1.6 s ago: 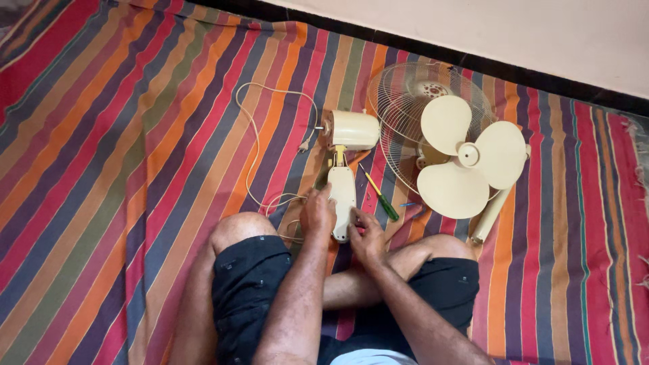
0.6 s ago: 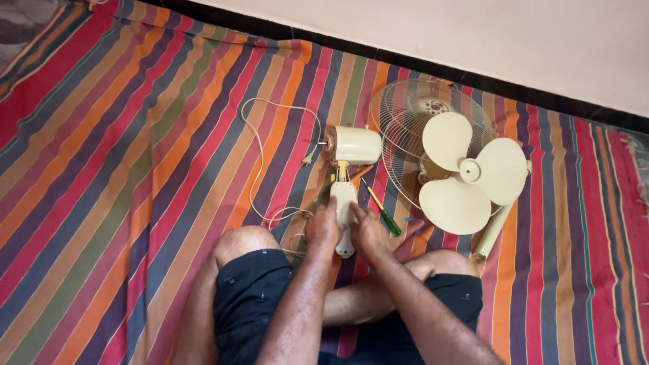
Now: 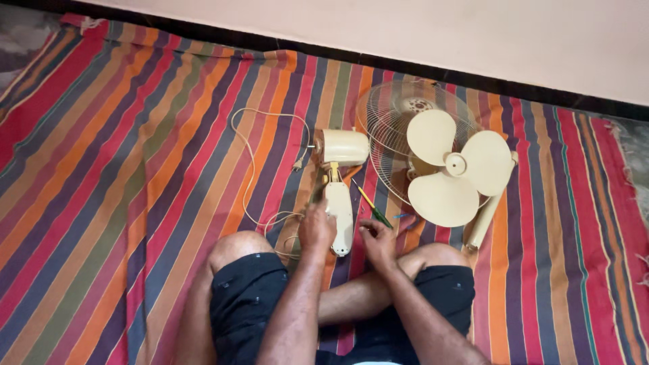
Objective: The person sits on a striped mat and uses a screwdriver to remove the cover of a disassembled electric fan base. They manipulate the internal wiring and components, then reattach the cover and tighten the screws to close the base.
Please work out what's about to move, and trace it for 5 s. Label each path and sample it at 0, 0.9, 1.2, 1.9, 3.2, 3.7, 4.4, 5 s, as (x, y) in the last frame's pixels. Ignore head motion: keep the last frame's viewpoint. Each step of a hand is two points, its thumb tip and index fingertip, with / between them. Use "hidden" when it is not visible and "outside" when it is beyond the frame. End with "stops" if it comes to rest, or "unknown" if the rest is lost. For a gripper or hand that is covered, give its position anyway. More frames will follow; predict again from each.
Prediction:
small green screwdriver: (318, 194) (314, 216) (314, 215) (323, 212) hidden hidden hidden hidden
small metal screw: hidden hidden (359, 225) (342, 242) (333, 244) (332, 245) hidden hidden
left hand: (334, 217)/(325, 198) (302, 190)/(311, 187) (302, 188)/(312, 186) (327, 217)/(324, 211) (324, 226)/(320, 215) stops
right hand: (362, 227)/(362, 220) (362, 229)/(363, 225) (360, 225)/(362, 222) (346, 241)/(344, 236) (339, 248)/(337, 243) (335, 247)/(336, 243) stops

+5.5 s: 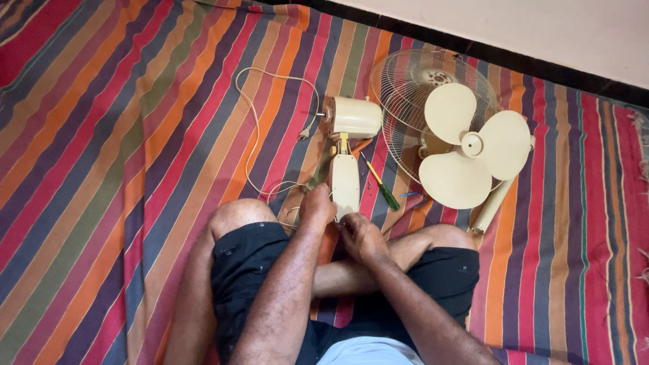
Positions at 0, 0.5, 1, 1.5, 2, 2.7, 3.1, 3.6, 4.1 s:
cream fan base with motor: (345, 166) (344, 166) (346, 166) (345, 165) (344, 165) (342, 163) (346, 156) (346, 141) (339, 149)
small green screwdriver: hidden hidden hidden hidden hidden hidden hidden (332, 175) (326, 186)
left hand: (334, 204)/(327, 192) (334, 203)/(327, 191) (334, 203)/(328, 189) (332, 205)/(329, 191) (331, 204)/(328, 192) (331, 198)/(330, 192) (337, 191)/(330, 183) (339, 184)/(333, 169) (335, 188)/(328, 173)
right hand: (341, 227)/(345, 221) (343, 226)/(347, 223) (344, 226)/(346, 223) (347, 226)/(346, 220) (343, 224)/(347, 222) (340, 221)/(344, 220) (347, 214)/(346, 212) (350, 197)/(352, 195) (352, 206)/(354, 201)

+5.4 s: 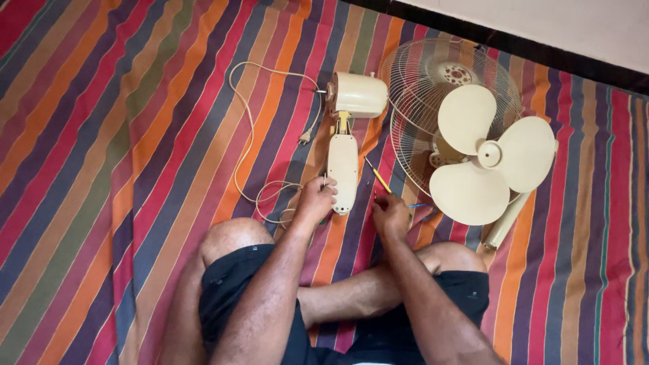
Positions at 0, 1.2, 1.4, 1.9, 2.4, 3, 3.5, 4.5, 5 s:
small metal screw: (373, 202) (349, 202) (349, 202) (346, 204) (344, 204) (347, 203) (347, 205) hidden hidden
left hand: (331, 187)/(336, 185) (333, 202)/(336, 195) (335, 202)/(337, 195) (334, 202)/(336, 197) (337, 205)/(337, 197) (346, 207)/(342, 200) (344, 208)/(343, 198) (340, 207)/(342, 199) (338, 203)/(342, 197)
right hand: (374, 203)/(378, 198) (351, 202)/(353, 197) (352, 203)/(354, 198) (350, 204)/(351, 200) (350, 205)/(349, 199) (349, 205)/(350, 201) (350, 207)/(351, 203) stops

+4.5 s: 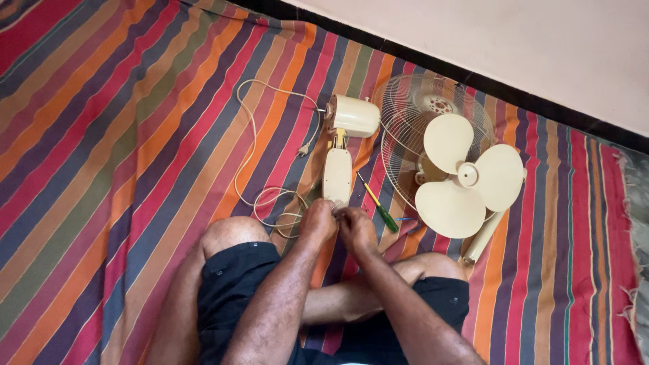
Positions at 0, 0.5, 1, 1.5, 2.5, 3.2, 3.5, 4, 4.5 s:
small green screwdriver: hidden hidden hidden hidden hidden (328, 205) (324, 218) (324, 218) (326, 191)
small metal screw: hidden hidden hidden hidden hidden (367, 210) (367, 207) (362, 195) (356, 182)
left hand: (331, 216)/(334, 209) (329, 213)/(333, 208) (330, 216)/(331, 210) (328, 214)/(329, 209) (327, 215)/(329, 212) (333, 204)/(334, 203) (330, 189)/(334, 191) stops
right hand: (341, 217)/(341, 212) (342, 217)/(344, 215) (344, 217)/(344, 215) (342, 215)/(347, 215) (343, 217)/(345, 214) (369, 213)/(370, 210) (369, 207)/(372, 205) (367, 205)/(368, 204) (361, 187)/(360, 182)

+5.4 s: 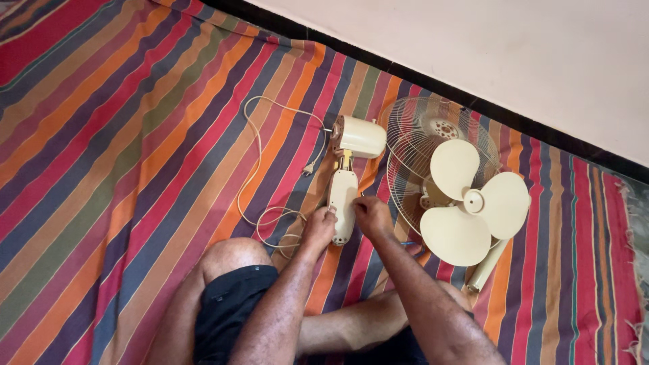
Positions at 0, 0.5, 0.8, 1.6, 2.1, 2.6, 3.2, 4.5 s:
right hand: (356, 205)/(356, 200) (355, 205)/(355, 202) (354, 205)/(355, 202) (352, 205)/(356, 204) (354, 209)/(355, 204) (351, 213)/(351, 211) stops

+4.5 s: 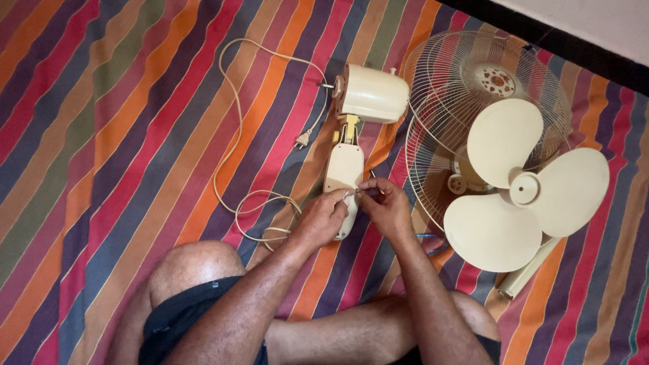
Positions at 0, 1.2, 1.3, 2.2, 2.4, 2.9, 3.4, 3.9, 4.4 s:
right hand: (358, 195)/(359, 189) (356, 192)/(359, 190) (357, 192)/(359, 189) (357, 192)/(359, 186) (356, 192)/(360, 188) (356, 191)/(360, 187) (357, 192)/(359, 186) (358, 190)/(363, 188) (392, 214)/(395, 208)

